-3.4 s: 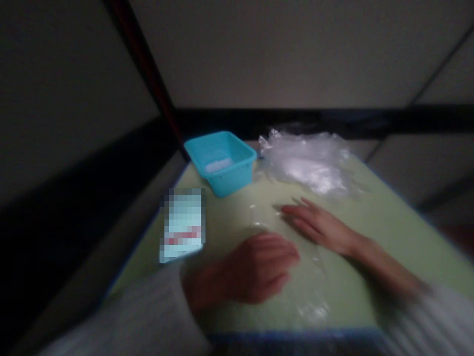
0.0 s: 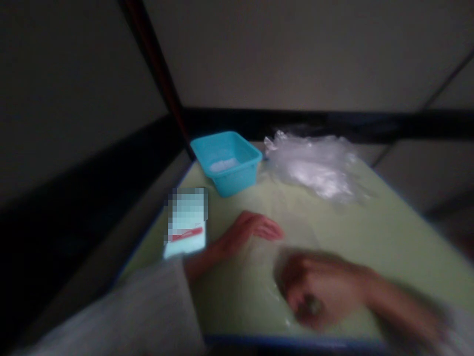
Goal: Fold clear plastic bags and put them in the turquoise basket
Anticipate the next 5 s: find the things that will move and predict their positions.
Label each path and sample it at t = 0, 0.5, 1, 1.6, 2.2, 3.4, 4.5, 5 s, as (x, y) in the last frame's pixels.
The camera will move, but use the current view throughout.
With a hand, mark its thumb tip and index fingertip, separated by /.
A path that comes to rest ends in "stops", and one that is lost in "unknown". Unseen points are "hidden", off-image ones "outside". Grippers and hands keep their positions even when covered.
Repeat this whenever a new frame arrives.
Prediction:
clear plastic bag: (285, 259) (282, 245) (292, 228) (292, 225) (288, 223) (285, 220) stops
right hand: (307, 323)/(311, 323) (311, 290)/(312, 287) (309, 212)/(307, 213) (325, 225)/(315, 209) (317, 235)/(314, 212) (312, 220)/(315, 206) (298, 234)/(289, 210) (297, 239)/(291, 207)

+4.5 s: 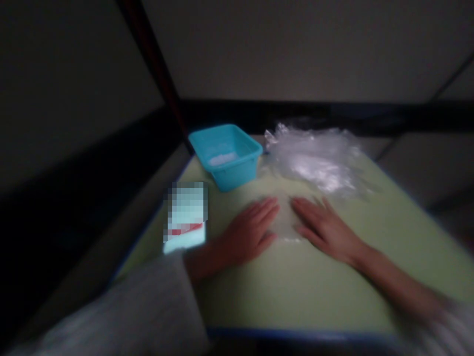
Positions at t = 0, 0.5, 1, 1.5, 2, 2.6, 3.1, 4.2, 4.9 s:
clear plastic bag: (285, 218) (285, 217) (285, 216) (284, 215) (285, 215) (284, 214) (288, 217) (288, 216) (295, 214)
left hand: (275, 237)/(281, 210) (274, 241)/(274, 210) (277, 241)/(273, 205) (272, 234)/(265, 203) (278, 247)/(279, 209) (285, 275)/(295, 236) (278, 256)/(281, 232) (270, 253)/(277, 228) (266, 223)/(269, 225)
right hand: (299, 229)/(290, 204) (298, 234)/(292, 202) (298, 231)/(295, 199) (303, 222)/(302, 197) (304, 226)/(297, 198) (309, 237)/(295, 215) (321, 242)/(310, 235) unknown

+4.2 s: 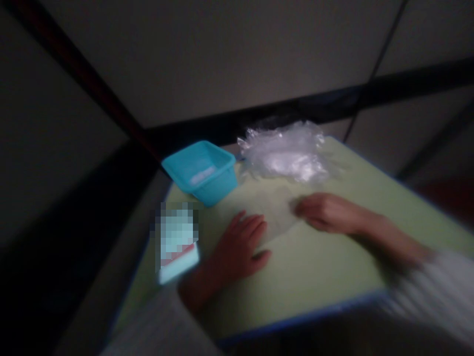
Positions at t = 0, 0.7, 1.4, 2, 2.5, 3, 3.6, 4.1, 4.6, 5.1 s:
clear plastic bag: (276, 214) (280, 210) (280, 223) (270, 232) stops
left hand: (266, 253)/(268, 227) (256, 226)/(260, 227) (263, 239)/(261, 216) (235, 208)/(223, 193) (238, 211)/(236, 203) (252, 215)/(255, 216) (253, 218)/(253, 224) (250, 212)/(251, 218) (252, 216)/(253, 223) (251, 217)/(253, 224)

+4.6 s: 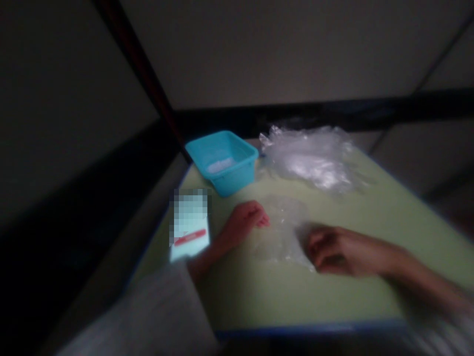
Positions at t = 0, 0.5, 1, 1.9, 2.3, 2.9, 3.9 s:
left hand: (264, 213)/(264, 220) (263, 214)/(264, 221) (264, 214)/(264, 221) (291, 248)/(296, 247) stops
right hand: (319, 274)/(323, 279) (326, 273)/(336, 284) (321, 270)/(327, 280) (319, 273)/(329, 280) (317, 274)/(326, 281) (317, 271)/(325, 283) (315, 271)/(319, 279)

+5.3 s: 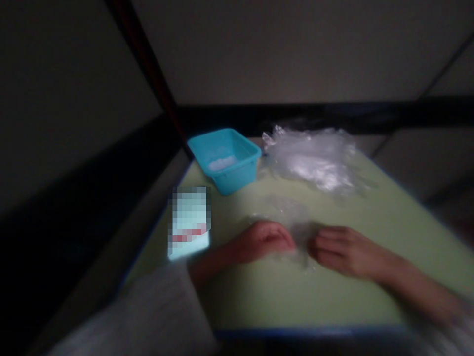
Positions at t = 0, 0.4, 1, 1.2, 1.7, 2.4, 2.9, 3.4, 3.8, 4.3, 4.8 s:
clear plastic bag: (281, 230) (283, 231) (283, 230) (284, 229) (287, 215) (286, 211) (286, 209) (286, 209) (286, 211) stops
left hand: (290, 247)/(295, 249) (288, 239)/(290, 239) (259, 207)/(256, 213) (256, 209)/(256, 214) (255, 209)/(256, 214) (253, 213)/(254, 206) (256, 221)/(258, 206) (255, 221)/(258, 210) (257, 220)/(258, 206) (260, 221)/(260, 208) (260, 222)/(261, 208)
right hand: (317, 257)/(316, 263) (318, 248)/(302, 243) (319, 247)/(305, 243) (320, 245)/(305, 242) (316, 226)/(323, 235) (313, 218)/(318, 221) (313, 216)/(318, 220) (314, 215)/(318, 221) (314, 215)/(318, 215) (315, 213)/(314, 208) (299, 227)/(298, 198)

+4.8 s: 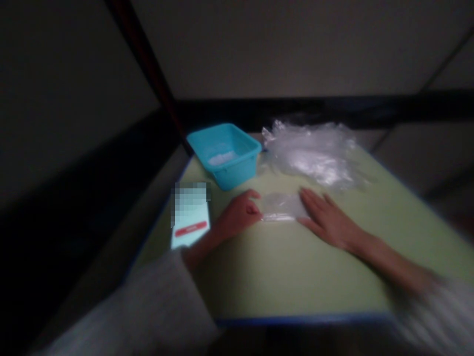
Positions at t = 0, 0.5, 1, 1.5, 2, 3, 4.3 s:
clear plastic bag: (287, 208) (286, 208) (285, 215) (280, 215) stops
left hand: (260, 217)/(261, 203) (260, 217)/(260, 203) (263, 213)/(267, 200) (302, 281)/(310, 239) (301, 289)/(311, 241) (299, 290)/(305, 236) unknown
right hand: (299, 220)/(298, 193) (311, 206)/(304, 191) (315, 217)/(309, 209) (312, 223)/(317, 223) (309, 224)/(320, 227) (313, 232)/(315, 238) (322, 233)/(310, 240)

